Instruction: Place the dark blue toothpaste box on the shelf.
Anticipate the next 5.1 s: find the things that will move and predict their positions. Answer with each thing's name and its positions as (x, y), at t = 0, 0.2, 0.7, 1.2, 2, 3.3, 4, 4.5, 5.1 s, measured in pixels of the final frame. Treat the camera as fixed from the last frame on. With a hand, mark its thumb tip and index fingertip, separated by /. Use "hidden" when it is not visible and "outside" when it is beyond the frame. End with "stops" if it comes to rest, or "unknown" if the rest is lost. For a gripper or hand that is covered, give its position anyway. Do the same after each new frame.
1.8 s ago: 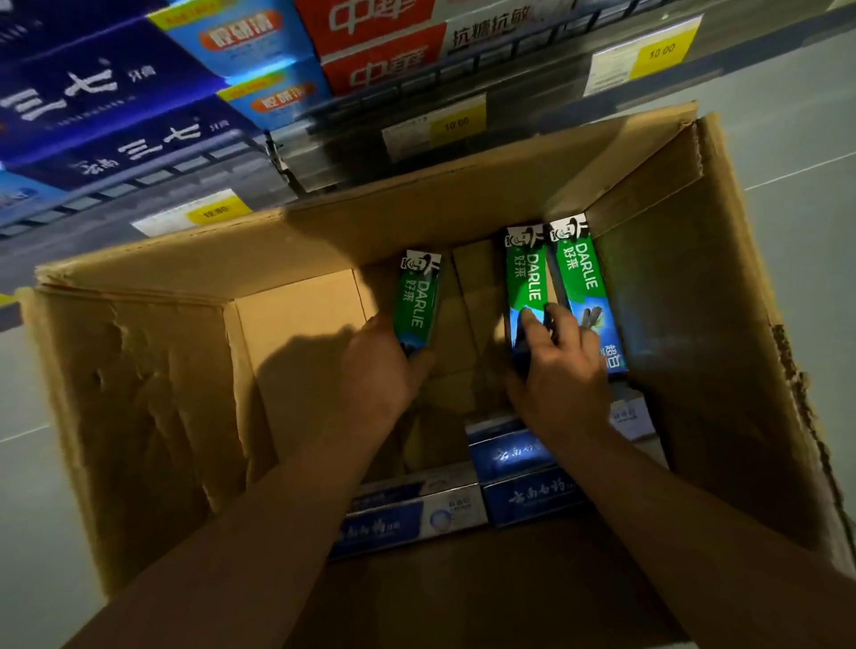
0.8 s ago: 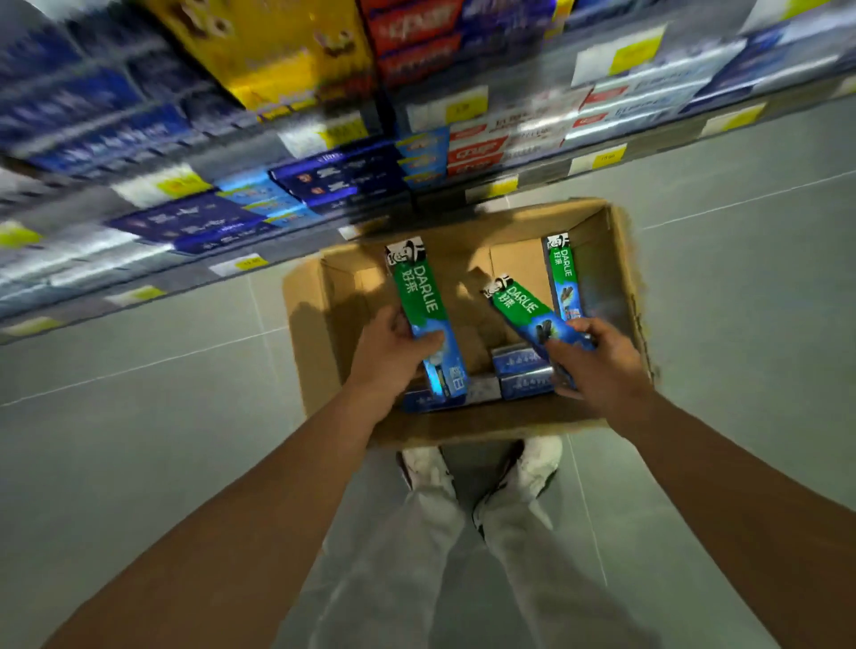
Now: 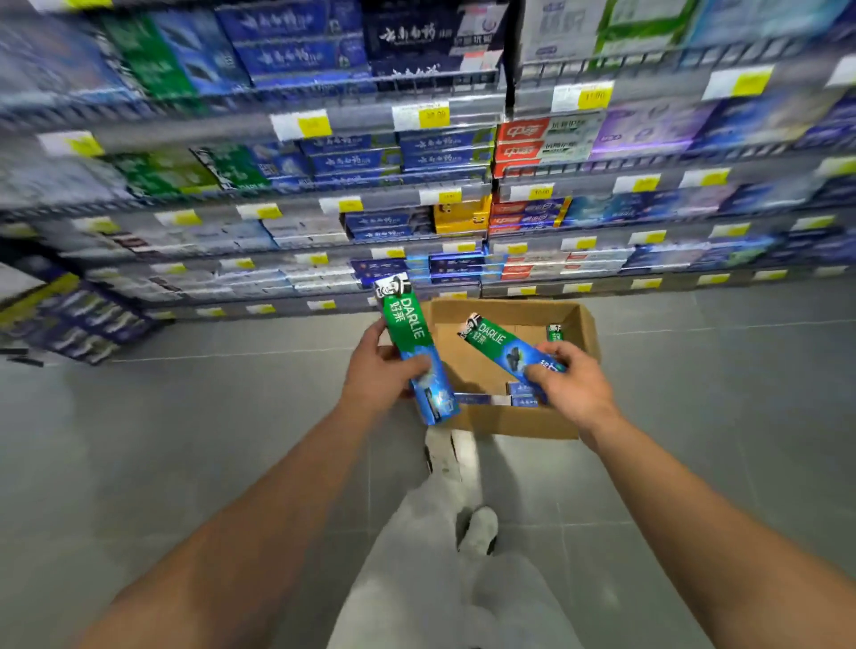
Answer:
green and blue Darlie toothpaste box: (416, 351) (318, 372) outside outside outside outside outside outside outside
green and blue Darlie toothpaste box: (514, 355) (442, 362) (57, 347) outside outside outside outside outside outside
left hand: (426, 364)/(401, 325) (330, 387)/(292, 341) outside outside outside outside outside outside outside
right hand: (523, 369)/(529, 349) (458, 379)/(460, 359) (77, 352)/(86, 323) outside outside outside outside outside outside

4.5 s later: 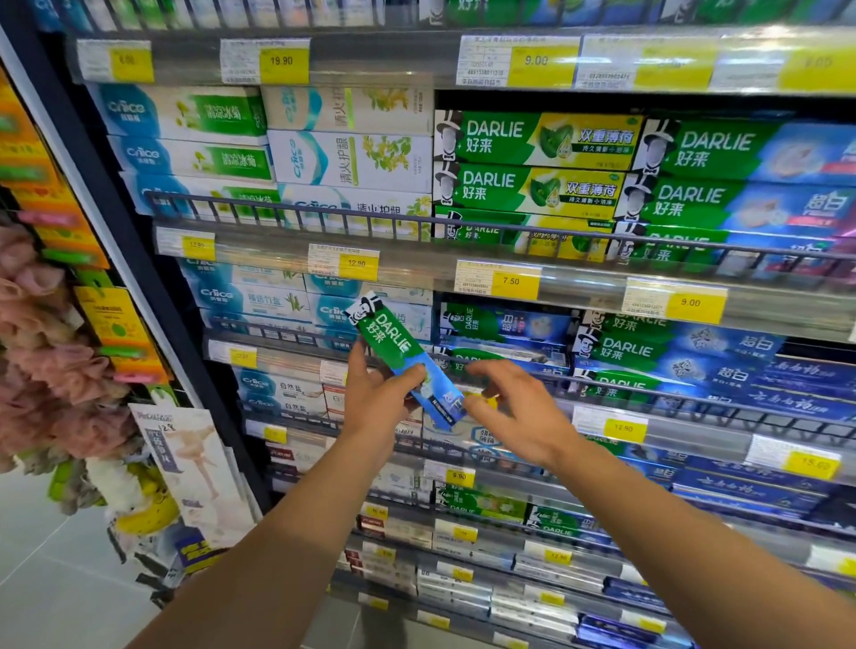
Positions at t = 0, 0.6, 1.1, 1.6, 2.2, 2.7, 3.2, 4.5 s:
green and blue Darlie toothpaste box: (407, 361) (500, 354) (502, 346) (499, 344) stops
left hand: (420, 372)/(381, 334) (448, 347)/(423, 313) (464, 361)/(428, 315) (455, 362)/(426, 317) (459, 356)/(439, 319) (465, 341)/(459, 322) (597, 347)/(564, 304) (623, 355)/(581, 317)
right hand: (465, 397)/(464, 370) (557, 364)/(575, 342) (551, 370)/(569, 338) (548, 371)/(570, 340) (549, 380)/(570, 350) (591, 377)/(606, 357) (741, 385)/(768, 369) (750, 391)/(772, 368)

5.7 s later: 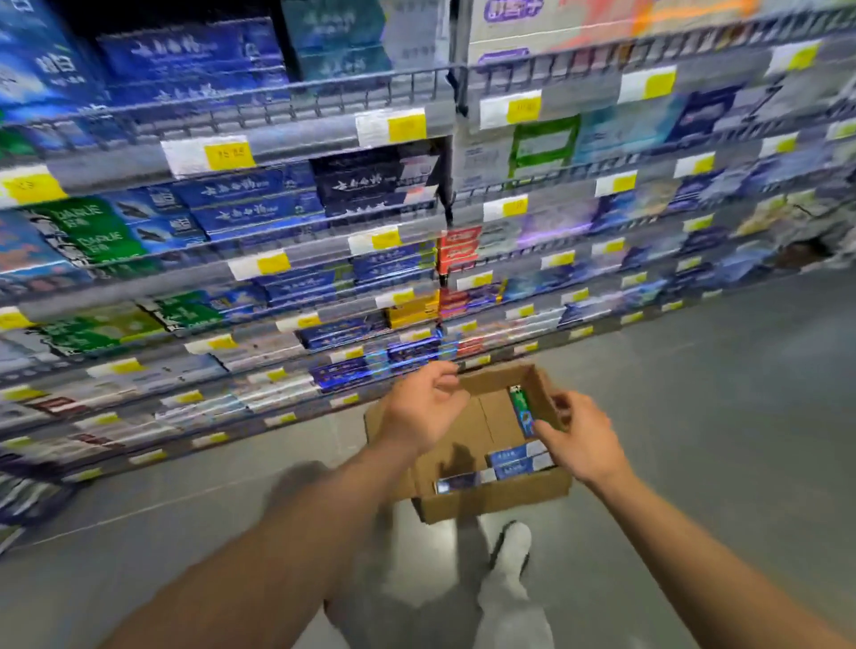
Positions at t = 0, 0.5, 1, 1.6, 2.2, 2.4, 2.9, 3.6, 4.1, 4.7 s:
green and blue Darlie toothpaste box: (523, 411) (523, 411) (523, 411) (513, 403) (491, 415) (494, 409) (510, 425) (323, 542) outside outside
left hand: (460, 395)/(458, 372) (531, 397)/(522, 383) (505, 422)/(499, 415) (489, 414)/(486, 408) (475, 405)/(464, 397) (467, 407)/(465, 393) (451, 425)/(440, 403) (221, 599)/(189, 561) outside outside
right hand: (534, 428)/(546, 405) (569, 426)/(570, 418) (523, 437)/(527, 428) (510, 430)/(514, 405) (512, 426)/(503, 415) (519, 431)/(509, 404) (539, 443)/(549, 407) (396, 515)/(390, 442) outside outside

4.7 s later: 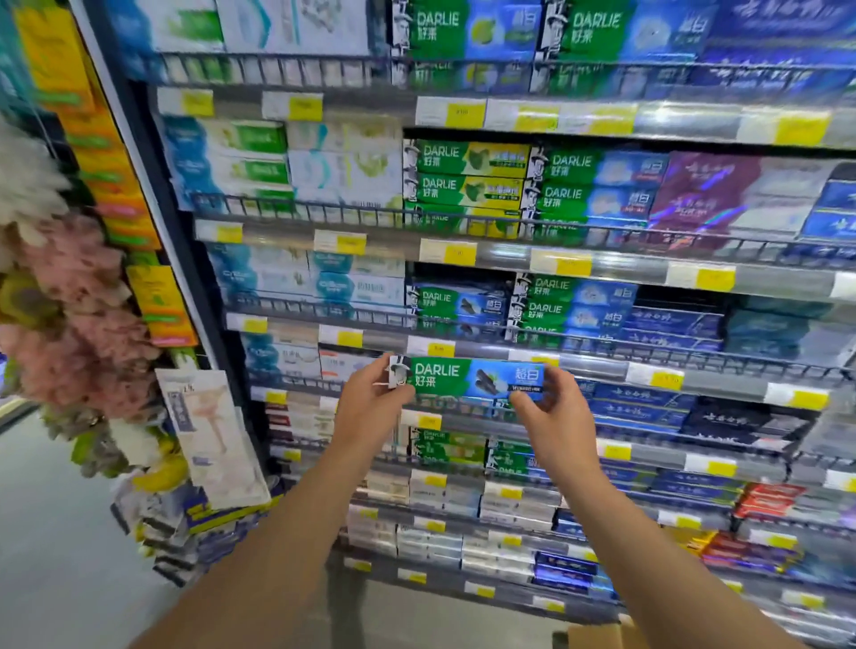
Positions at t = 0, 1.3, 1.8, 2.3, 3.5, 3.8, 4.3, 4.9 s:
green and blue Darlie toothpaste box: (467, 379) (458, 285) stops
left hand: (412, 380)/(390, 345) (417, 291)/(402, 262) (416, 295)/(402, 265) (414, 290)/(404, 268) (417, 297)/(407, 269) (417, 296)/(408, 270) (414, 296)/(406, 270) (431, 332)/(428, 321)
right hand: (516, 387)/(545, 359) (490, 307)/(515, 276) (485, 305)/(510, 279) (490, 304)/(512, 282) (488, 298)/(508, 277) (488, 299)/(508, 278) (486, 305)/(508, 285) (491, 348)/(505, 335)

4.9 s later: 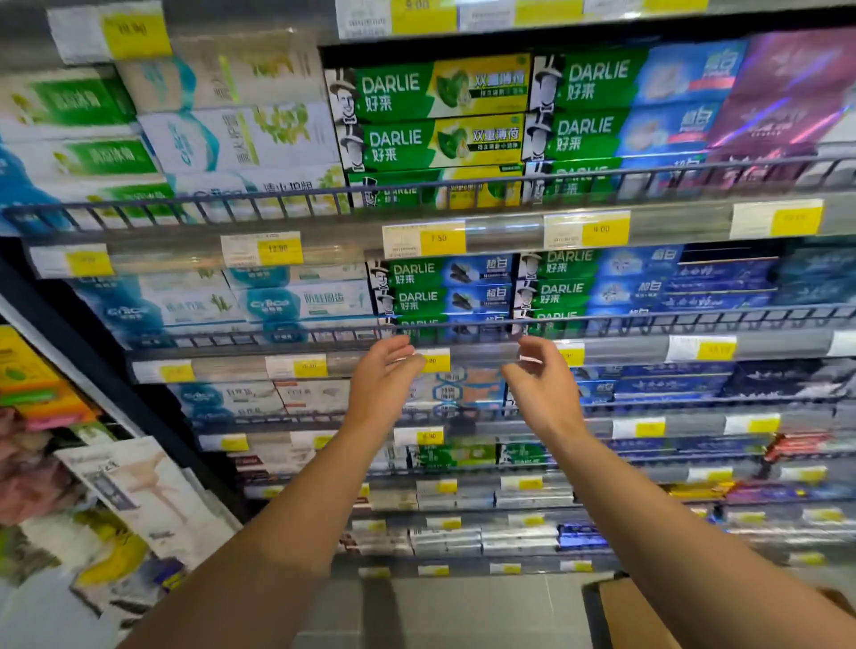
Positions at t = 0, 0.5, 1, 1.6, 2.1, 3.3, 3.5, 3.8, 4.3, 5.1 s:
left hand: (421, 355)/(412, 336) (640, 536)/(628, 506) outside outside outside outside outside outside outside outside
right hand: (506, 362)/(518, 338) (707, 572)/(725, 550) outside outside outside outside outside outside outside outside

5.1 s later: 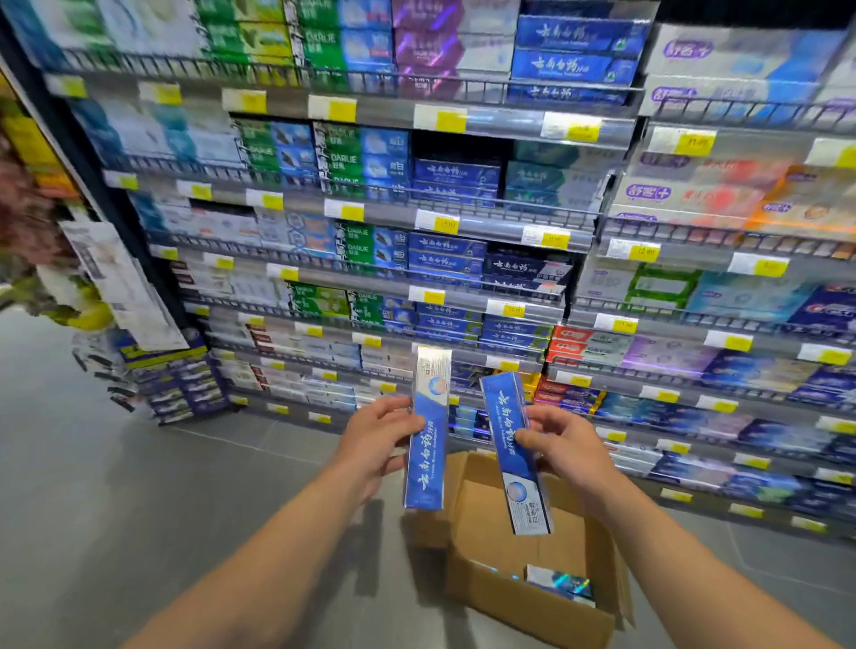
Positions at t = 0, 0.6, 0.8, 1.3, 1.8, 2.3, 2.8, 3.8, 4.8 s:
dark blue and silver toothpaste box: (428, 427) (317, 271) (333, 227) (374, 185) (370, 186) (369, 195) (399, 215) (457, 175) (452, 173)
dark blue and silver toothpaste box: (515, 452) (396, 286) (408, 241) (455, 169) (445, 163) (442, 178) (439, 172) stops
left hand: (423, 421)/(418, 406) (320, 267)/(321, 256) (336, 223)/(334, 213) (372, 180)/(372, 175) (368, 184)/(370, 175) (369, 193)/(371, 184) (400, 215)/(407, 202) (416, 181)/(411, 158) (399, 192)/(401, 184)
right hand: (515, 428)/(518, 416) (411, 298)/(407, 271) (423, 255)/(423, 229) (460, 190)/(456, 163) (451, 180)/(444, 167) (442, 192)/(440, 182) (443, 202)/(443, 184) (495, 177)/(501, 164) (482, 190)/(505, 172)

